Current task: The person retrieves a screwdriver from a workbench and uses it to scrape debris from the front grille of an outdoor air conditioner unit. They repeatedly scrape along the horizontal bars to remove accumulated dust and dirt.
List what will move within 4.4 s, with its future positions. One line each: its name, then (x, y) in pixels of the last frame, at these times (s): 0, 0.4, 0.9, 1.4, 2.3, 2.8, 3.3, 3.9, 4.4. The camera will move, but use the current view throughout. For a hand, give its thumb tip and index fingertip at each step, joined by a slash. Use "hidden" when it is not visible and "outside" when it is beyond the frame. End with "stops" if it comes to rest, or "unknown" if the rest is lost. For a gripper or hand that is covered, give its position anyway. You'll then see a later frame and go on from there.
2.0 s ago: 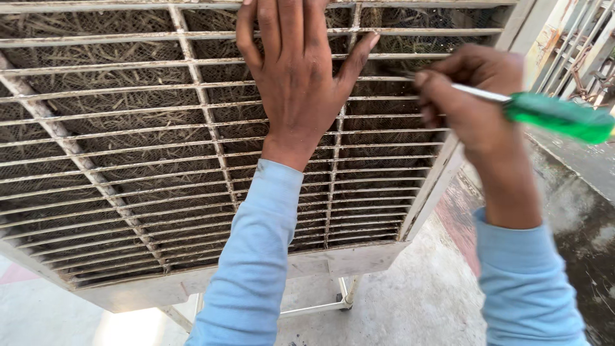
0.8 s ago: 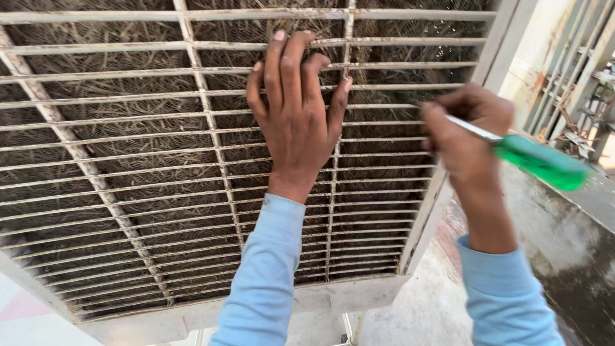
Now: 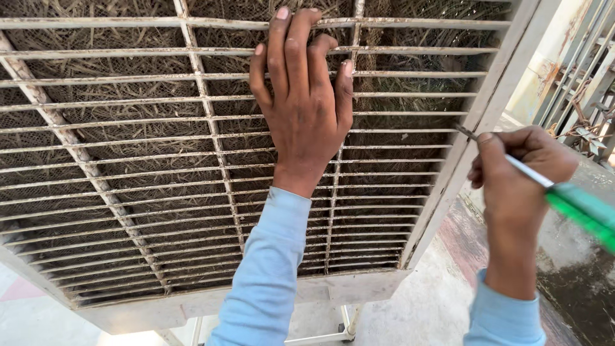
green-handled screwdriver: (550, 187) (500, 181) (430, 205) (508, 196) (468, 201) (375, 198) (506, 200) (525, 189) (503, 194)
left hand: (349, 61)/(332, 46) (338, 58)/(327, 43) (337, 62)/(327, 43) (335, 61)/(330, 46) (331, 64)/(324, 46) (333, 66)/(325, 39) (334, 62)/(322, 31) (336, 63)/(315, 36) (334, 61)/(317, 32)
right hand: (487, 131)/(483, 143) (424, 137)/(426, 144) (381, 147)/(387, 154) (466, 132)/(465, 143) (410, 149)/(413, 155) (372, 150)/(379, 155) (455, 141)/(454, 151) (451, 141)/(453, 154) (431, 139)/(438, 153)

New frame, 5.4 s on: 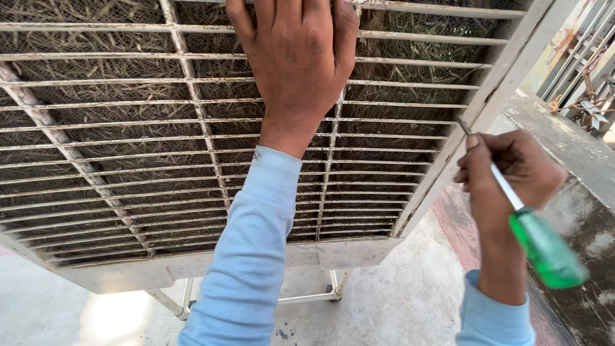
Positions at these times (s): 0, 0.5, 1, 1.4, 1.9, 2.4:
green-handled screwdriver: (519, 209) (518, 177) (402, 197) (458, 223) (537, 157) (396, 222)
left hand: (341, 1)/outside (351, 8)/(328, 23) unknown
right hand: (475, 135)/(473, 150) (452, 118)/(452, 132) (381, 135)/(388, 139) (438, 148)/(443, 157) (472, 102)/(472, 115) (363, 175)/(365, 177)

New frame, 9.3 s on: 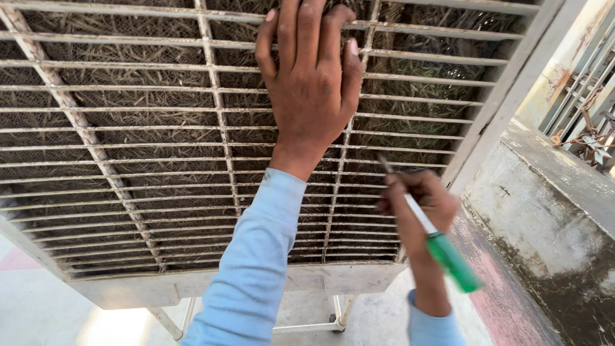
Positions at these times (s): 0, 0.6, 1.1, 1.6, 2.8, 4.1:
green-handled screwdriver: (430, 230) (405, 230) (447, 229) (484, 220) (419, 229) (373, 259)
left hand: (350, 41)/(344, 13) (356, 42)/(340, 4) (350, 44)/(344, 18) (350, 42)/(346, 17) (341, 40)/(326, 3) (338, 44)/(338, 20)
right hand: (397, 175)/(397, 182) (383, 179)/(386, 186) (433, 170)/(433, 177) (425, 177)/(425, 186) (377, 175)/(382, 184) (352, 193)/(356, 199)

